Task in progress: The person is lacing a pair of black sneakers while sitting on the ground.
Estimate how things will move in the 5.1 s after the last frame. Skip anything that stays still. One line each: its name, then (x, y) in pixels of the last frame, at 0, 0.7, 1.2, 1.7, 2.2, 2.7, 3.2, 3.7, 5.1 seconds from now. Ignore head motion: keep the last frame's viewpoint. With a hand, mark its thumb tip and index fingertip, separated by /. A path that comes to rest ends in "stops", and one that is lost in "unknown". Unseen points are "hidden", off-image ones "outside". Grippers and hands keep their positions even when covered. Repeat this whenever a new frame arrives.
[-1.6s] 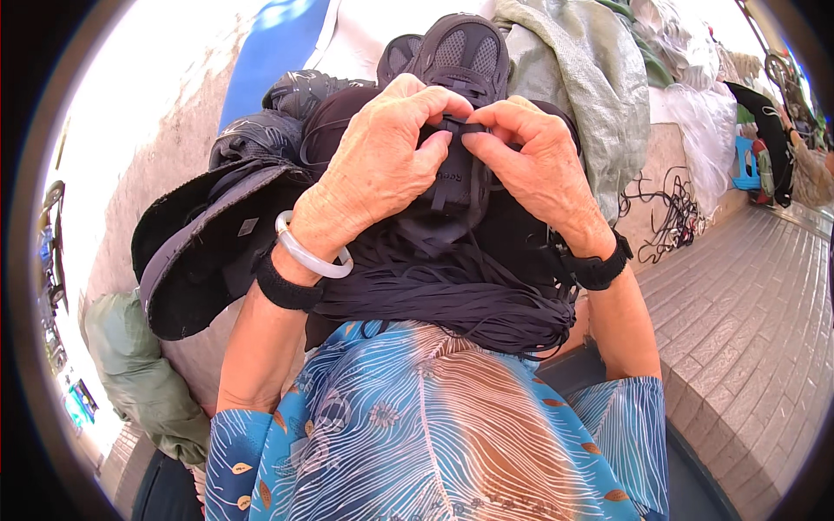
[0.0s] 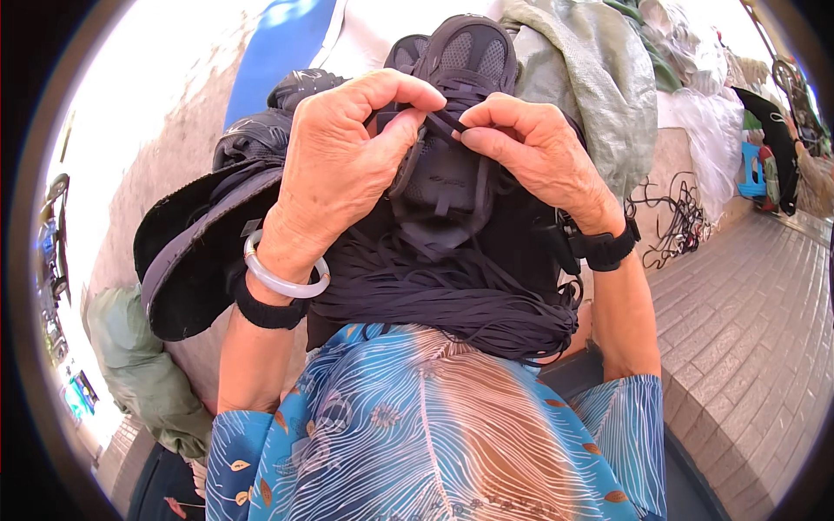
black shoelace: (450, 117) (428, 138) (427, 156) (451, 131) (451, 129) (452, 131) (454, 131) (455, 133) (452, 126)
right hand: (469, 140)/(464, 131) (500, 145)/(500, 147) (469, 130)/(471, 117) (500, 173)/(500, 154) (519, 178)/(516, 167) (575, 148)/(574, 140) (547, 200)/(545, 191) (555, 202)/(548, 186) (508, 206)/(512, 200)

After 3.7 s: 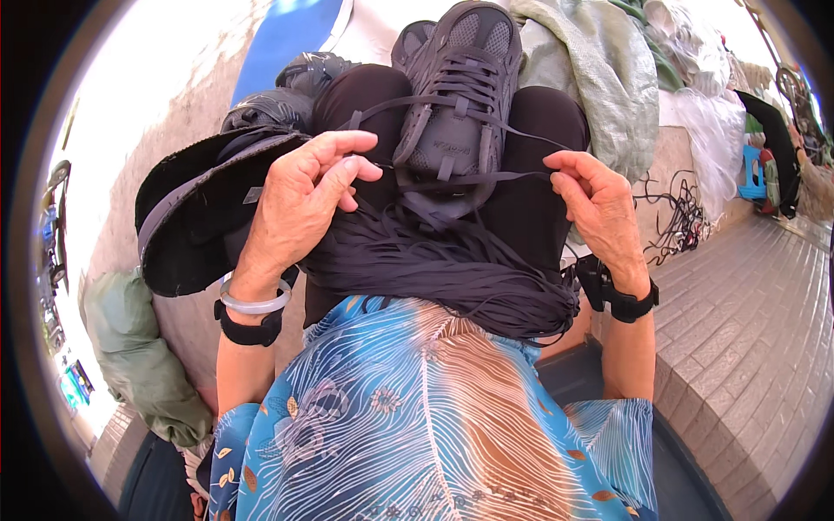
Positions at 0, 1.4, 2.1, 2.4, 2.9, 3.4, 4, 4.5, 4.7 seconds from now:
left hand: (354, 160)/(369, 138) (383, 128)/(387, 140) (407, 104)/(403, 103) (412, 103)/(409, 104) (414, 100)/(409, 102) (419, 95)/(414, 104) (421, 107)/(416, 110) (412, 119)/(416, 94) (409, 112)/(422, 90)
right hand: (559, 179)/(552, 164) (512, 181)/(517, 175) (508, 152)/(509, 149) (513, 157)/(513, 150) (518, 136)/(518, 132) (517, 127)/(521, 129) (503, 126)/(510, 132) (500, 146)/(518, 142) (506, 147)/(516, 136)

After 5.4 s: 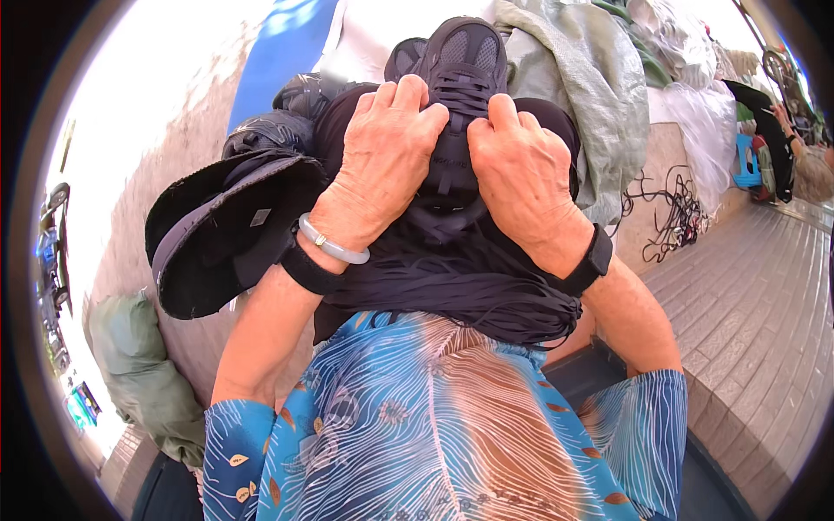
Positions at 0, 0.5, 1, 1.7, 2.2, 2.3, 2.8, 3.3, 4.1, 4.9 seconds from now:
black shoelace: (460, 102) (442, 112) (426, 125) (443, 141) (460, 134) (456, 138) (453, 132) (451, 129) (458, 117) (454, 111)
left hand: (427, 128)/(432, 120) (427, 180)/(413, 174) (483, 320)/(473, 308) (516, 448)/(510, 398) (461, 172)/(467, 199) (431, 175)/(442, 205) (432, 196)/(430, 218) (425, 219)/(412, 246) (436, 170)/(431, 191) (374, 119)/(370, 120)
right hand: (487, 152)/(490, 144) (488, 153)/(489, 143) (482, 139)/(489, 142) (507, 346)/(499, 336) (397, 397)/(375, 385) (463, 413)/(427, 406) outside outside (463, 196)/(445, 199) (455, 205)/(440, 210)

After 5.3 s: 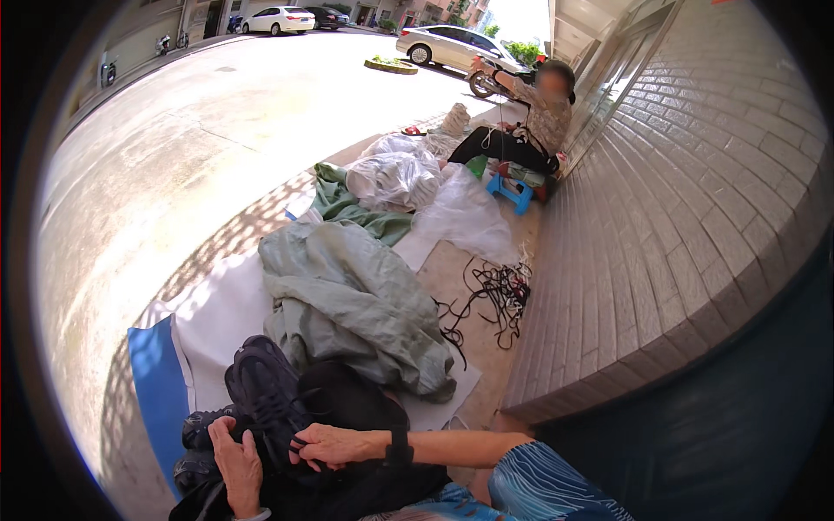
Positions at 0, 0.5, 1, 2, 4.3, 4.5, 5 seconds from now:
left hand: (235, 424)/(232, 426) (282, 440)/(289, 453) (269, 438)/(272, 439) (263, 426)/(262, 451) (272, 462)/(281, 479) (269, 464)/(279, 481) (299, 472)/(300, 493)
right hand: (305, 458)/(302, 466) (293, 466)/(300, 471) (340, 431)/(351, 426) (337, 423)/(359, 431) (327, 377)/(329, 379) (332, 378)/(332, 379) (336, 397)/(330, 393)

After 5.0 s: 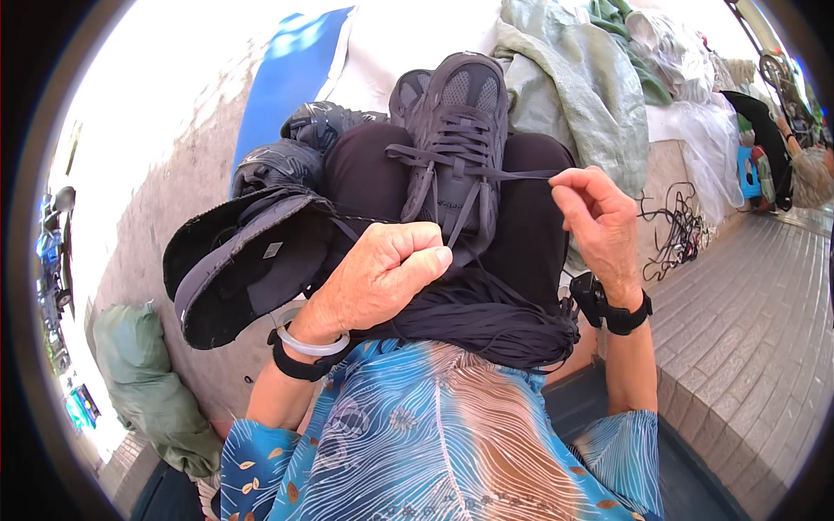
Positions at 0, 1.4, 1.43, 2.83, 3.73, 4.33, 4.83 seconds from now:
black shoelace: (460, 164) (459, 165) (459, 165) (434, 163) (437, 181) (457, 170) (459, 168)
left hand: (442, 253)/(415, 279) (438, 210)/(442, 225) (440, 215)/(444, 228) (270, 147)/(278, 180) (99, 250)/(110, 206) (417, 176)/(412, 173) (433, 164)/(403, 175)
right hand: (557, 193)/(553, 184) (414, 291)/(416, 286) (411, 297)/(414, 290) (481, 221)/(459, 224) (509, 198)/(509, 195) (502, 218)/(504, 206) (524, 226)/(533, 223)

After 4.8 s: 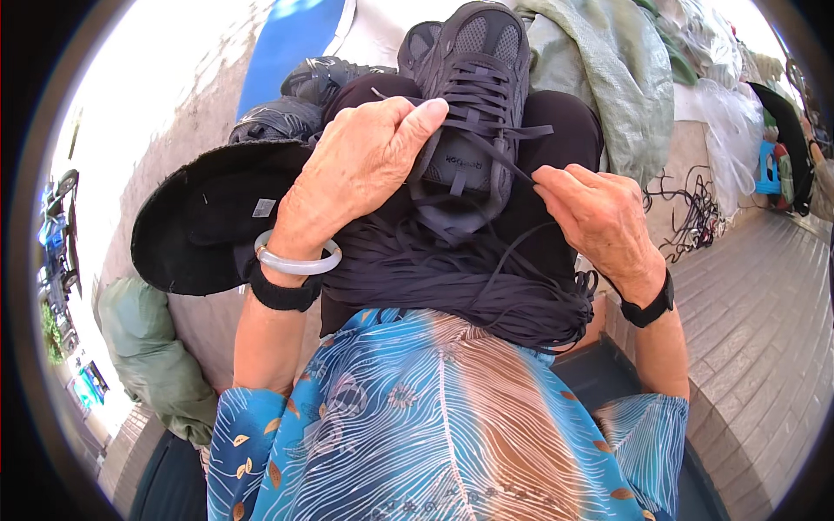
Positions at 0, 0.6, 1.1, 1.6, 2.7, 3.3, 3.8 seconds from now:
left hand: (441, 118)/(407, 130) (435, 123)/(404, 130) (354, 122)/(367, 95) (390, 153)/(397, 149) (410, 125)/(405, 124) stops
right hand: (543, 193)/(552, 190) (569, 181)/(569, 170) (550, 232)/(548, 217) (567, 214)/(568, 208) (534, 155)/(534, 149) (525, 147)/(530, 150) (523, 150)/(527, 153)

